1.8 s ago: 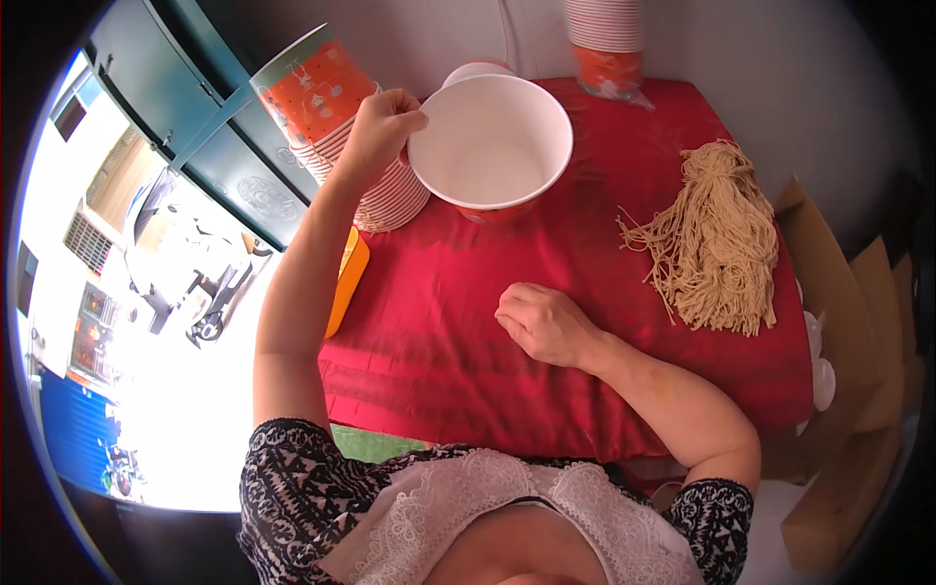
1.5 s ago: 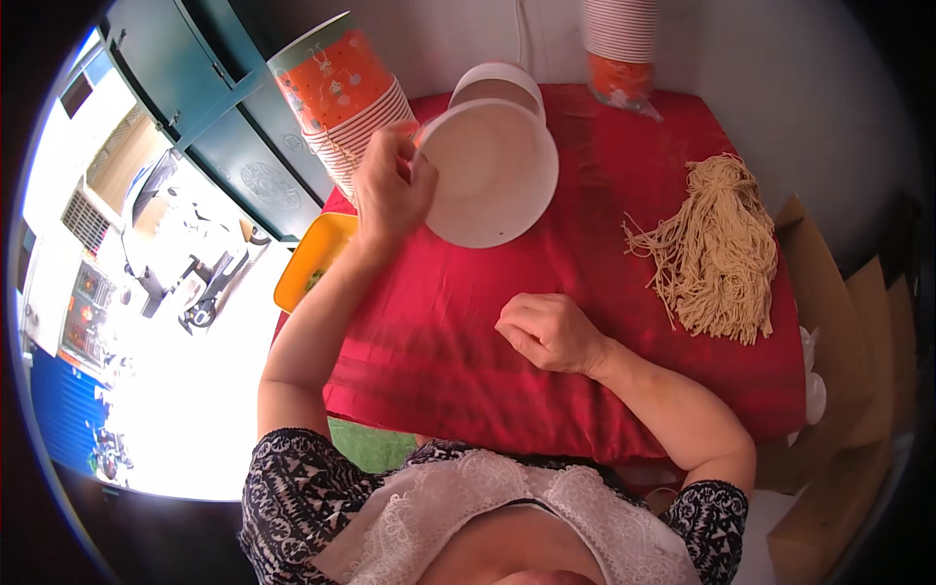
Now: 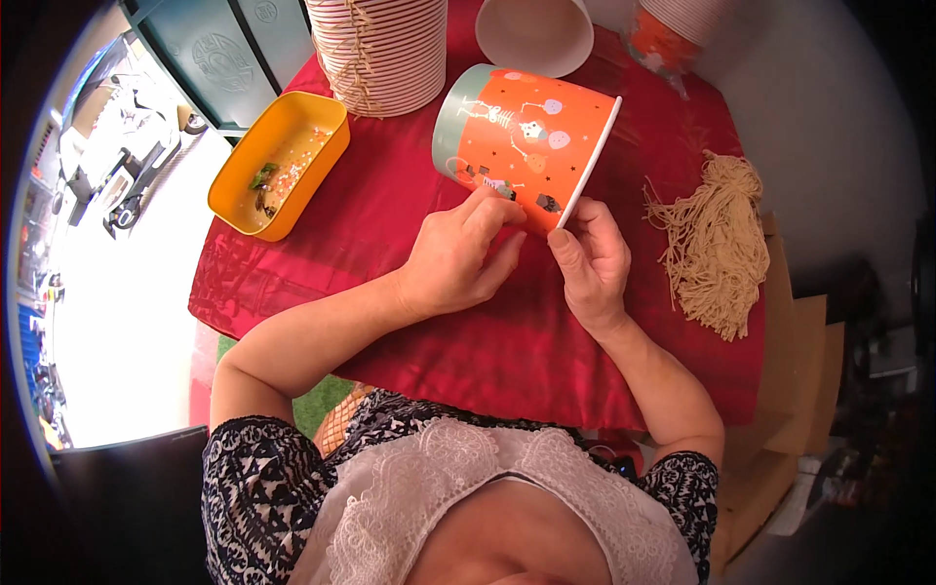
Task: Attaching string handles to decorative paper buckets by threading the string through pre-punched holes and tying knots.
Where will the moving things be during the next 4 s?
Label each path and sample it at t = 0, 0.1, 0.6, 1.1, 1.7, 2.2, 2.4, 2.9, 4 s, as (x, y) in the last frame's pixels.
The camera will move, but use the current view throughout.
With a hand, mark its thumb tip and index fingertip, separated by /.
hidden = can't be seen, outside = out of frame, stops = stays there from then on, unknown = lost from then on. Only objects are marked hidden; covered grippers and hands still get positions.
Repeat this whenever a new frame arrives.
orange patterned paper bucket: (526, 146) (528, 145) (541, 156) (543, 156) (563, 157) (563, 156) (562, 156) (563, 157) (538, 158)
left hand: (512, 240)/(513, 216) (517, 243)/(520, 218) (518, 234)/(517, 220) (523, 243)/(521, 227) (526, 242)/(518, 226) (522, 244)/(520, 227) (521, 243)/(519, 227) (519, 241)/(514, 225) (275, 149)/(266, 154)
right hand: (548, 233)/(553, 215) (544, 229)/(550, 213) (539, 254)/(552, 208) (536, 254)/(546, 227) (527, 256)/(543, 236) (526, 255)/(541, 236) (525, 256)/(540, 235) (526, 255)/(538, 235) (516, 260)/(526, 243)

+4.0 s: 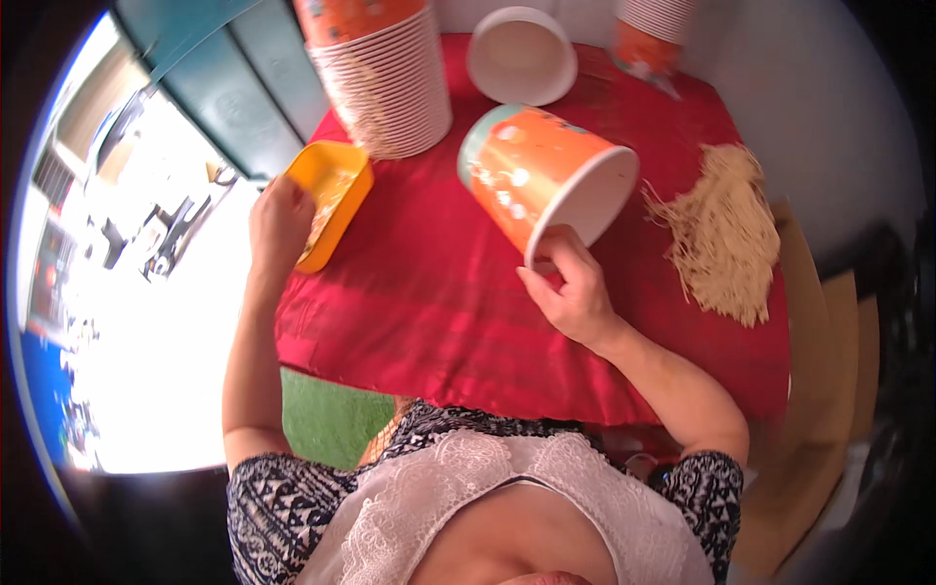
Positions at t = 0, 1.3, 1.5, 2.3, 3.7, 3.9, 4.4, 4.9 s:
orange patterned paper bucket: (546, 178) (519, 175) (519, 175) (519, 175) (519, 175) (519, 175) (506, 165) (512, 171)
red tablecloth: (505, 278) (566, 292) (570, 291) (530, 256) stops
left hand: (303, 193)/(296, 198) (225, 299)/(236, 302) (226, 303)/(233, 309) (492, 232)/(573, 223) (498, 191)/(525, 154) (516, 206)/(531, 185) (534, 194)/(526, 191) (503, 160)/(502, 165)
right hand: (525, 272)/(532, 254) (778, 359)/(791, 361) (777, 362)/(790, 362) (658, 192)/(662, 189) (544, 224)/(557, 227) (544, 224)/(555, 226) (550, 231)/(561, 235) (556, 249)/(576, 256)

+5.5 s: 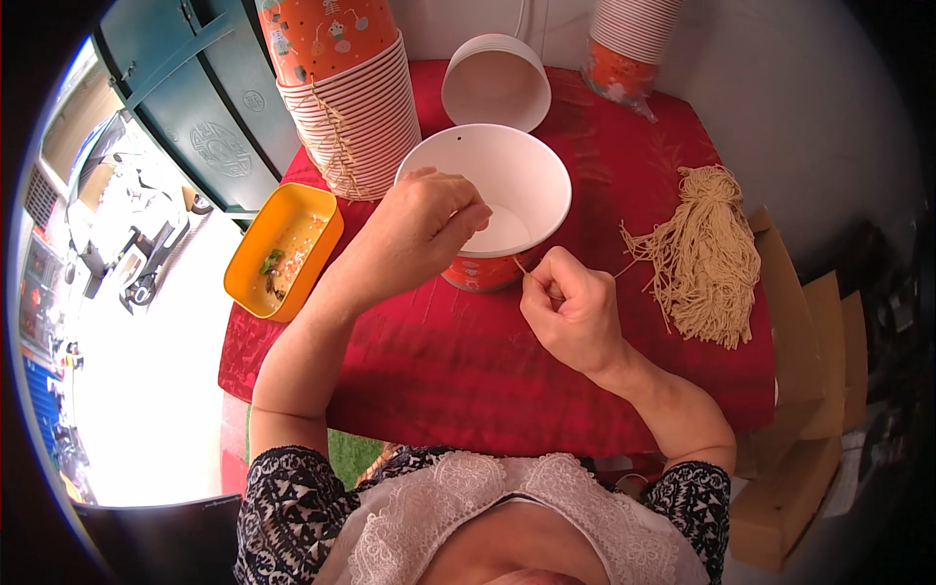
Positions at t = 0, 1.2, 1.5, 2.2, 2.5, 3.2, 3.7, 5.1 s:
orange patterned paper bucket: (486, 203) (482, 200) (480, 199) (482, 200) (475, 195) (489, 174) (463, 195) (478, 202)
single beige string: (614, 276) (612, 279) (610, 280) (612, 280) (614, 278) (555, 326) (543, 331) (528, 276)
left hand: (478, 216)/(476, 220) (493, 264)/(489, 245) (503, 254)/(487, 247) (487, 260)/(488, 248) (500, 257)/(495, 256) (508, 246)/(511, 237) (506, 254)/(505, 247) (520, 265)/(518, 266)
right hand: (529, 286)/(547, 294) (525, 280)/(540, 287) (523, 282)/(539, 285) (521, 268)/(527, 265) (524, 258)/(524, 267) (541, 242)/(538, 268) (521, 254)/(520, 275) (531, 263)/(541, 278)

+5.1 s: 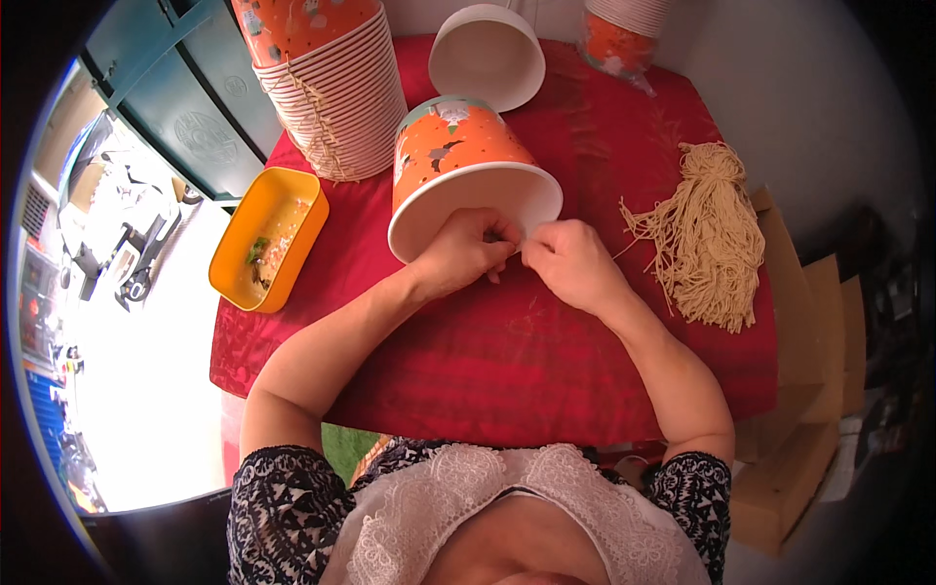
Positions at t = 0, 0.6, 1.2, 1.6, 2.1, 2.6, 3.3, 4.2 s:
single beige string: (524, 256) (478, 313) (515, 318) (517, 318) (522, 318) (531, 322) (539, 325) (543, 326)
right hand: (526, 242)/(537, 257) (480, 349)/(513, 345) (530, 238)/(529, 223) (522, 236)/(527, 235) (517, 254)/(524, 257) (529, 228)/(530, 225) (531, 234)/(523, 222) (527, 231)/(512, 217)

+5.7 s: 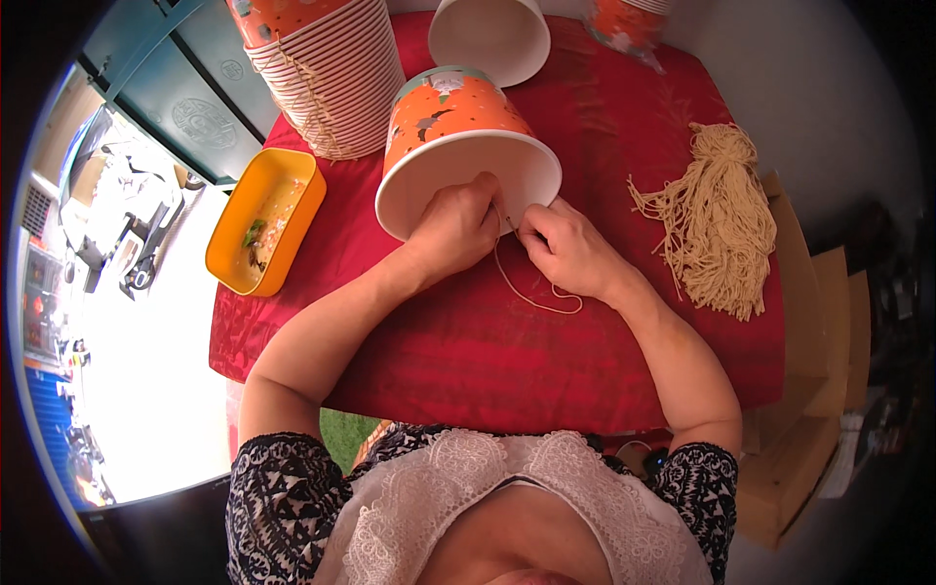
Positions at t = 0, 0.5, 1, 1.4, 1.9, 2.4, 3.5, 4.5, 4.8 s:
left hand: (494, 207)/(492, 202) (511, 222)/(503, 227) (506, 222)/(505, 216) (505, 228)/(506, 220) (503, 217)/(500, 212) (504, 212)/(498, 214) (503, 209)/(509, 209) (504, 221)/(504, 219) (503, 221)/(504, 220)
right hand: (528, 234)/(529, 230) (531, 232)/(532, 224) (526, 232)/(527, 227) (525, 223)/(522, 220) (531, 213)/(533, 217) (535, 213)/(541, 195) (521, 214)/(527, 217) (523, 221)/(524, 217) (524, 224)/(522, 218)

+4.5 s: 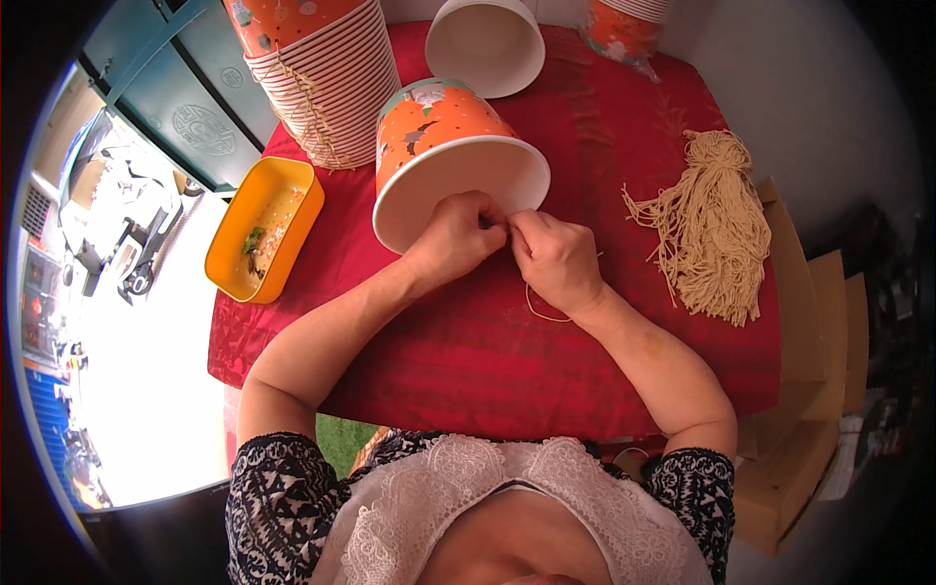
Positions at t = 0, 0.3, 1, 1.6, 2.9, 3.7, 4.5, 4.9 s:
orange patterned paper bucket: (458, 164) (461, 162) (461, 160) (452, 160) (441, 163) (455, 182) stops
single beige string: (541, 316) (542, 315) (541, 316) (542, 317) (531, 299) (527, 291) stops
red tablecloth: (505, 275) (505, 275) (505, 275) (505, 275) (505, 275) (505, 275) (564, 297) (581, 296)
left hand: (500, 230)/(499, 228) (499, 229)/(500, 229) (500, 227)/(496, 226) (495, 219)/(489, 222) (479, 210)/(477, 198) (465, 283)/(479, 272) (538, 373)/(558, 364) (612, 422)/(624, 404)
right hand: (519, 230)/(520, 226) (520, 232)/(518, 226) (513, 224)/(512, 226) (518, 231)/(517, 230) (638, 279)/(627, 265) (579, 396)/(576, 390) (630, 415)/(623, 415) (653, 432)/(648, 433)

